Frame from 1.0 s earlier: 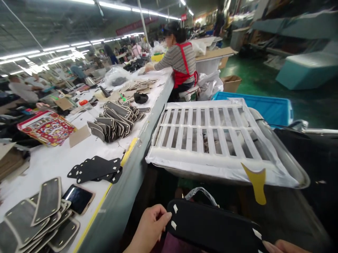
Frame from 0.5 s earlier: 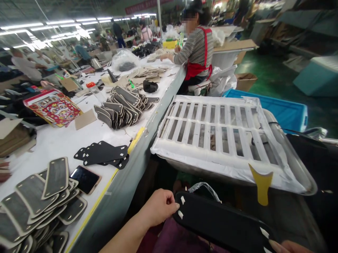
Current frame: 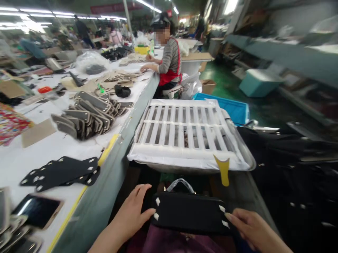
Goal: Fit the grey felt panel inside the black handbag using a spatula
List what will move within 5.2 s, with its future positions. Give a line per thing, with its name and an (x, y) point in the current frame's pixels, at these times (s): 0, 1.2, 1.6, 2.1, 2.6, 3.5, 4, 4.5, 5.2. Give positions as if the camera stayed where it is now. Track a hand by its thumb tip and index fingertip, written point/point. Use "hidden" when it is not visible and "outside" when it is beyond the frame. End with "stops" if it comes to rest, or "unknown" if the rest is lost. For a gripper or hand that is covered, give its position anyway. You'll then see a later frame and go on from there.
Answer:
black handbag: (190, 213) (192, 214) (193, 211) (196, 214) (188, 210) (198, 217) (201, 211) (188, 211) (193, 226)
left hand: (148, 207)/(150, 189) (224, 228)/(223, 207) (209, 230)/(214, 200) (205, 230)/(201, 194) (152, 203)/(149, 201) (192, 216)/(186, 187) (209, 212)/(210, 195) (181, 241)/(188, 199) (193, 242)/(196, 215)
right hand: (224, 213)/(237, 228) (235, 227)/(242, 232) (241, 228)/(232, 196) (228, 219)/(214, 196) (169, 231)/(158, 197) (213, 204)/(212, 186) (219, 210)/(210, 202) (228, 213)/(225, 208) outside/(229, 227)

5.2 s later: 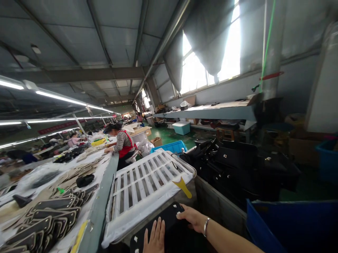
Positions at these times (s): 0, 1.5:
black handbag: (158, 228) (157, 214)
left hand: (165, 243)/(162, 223) (177, 214)/(167, 200)
right hand: (179, 219)/(174, 209) (179, 205)/(183, 209)

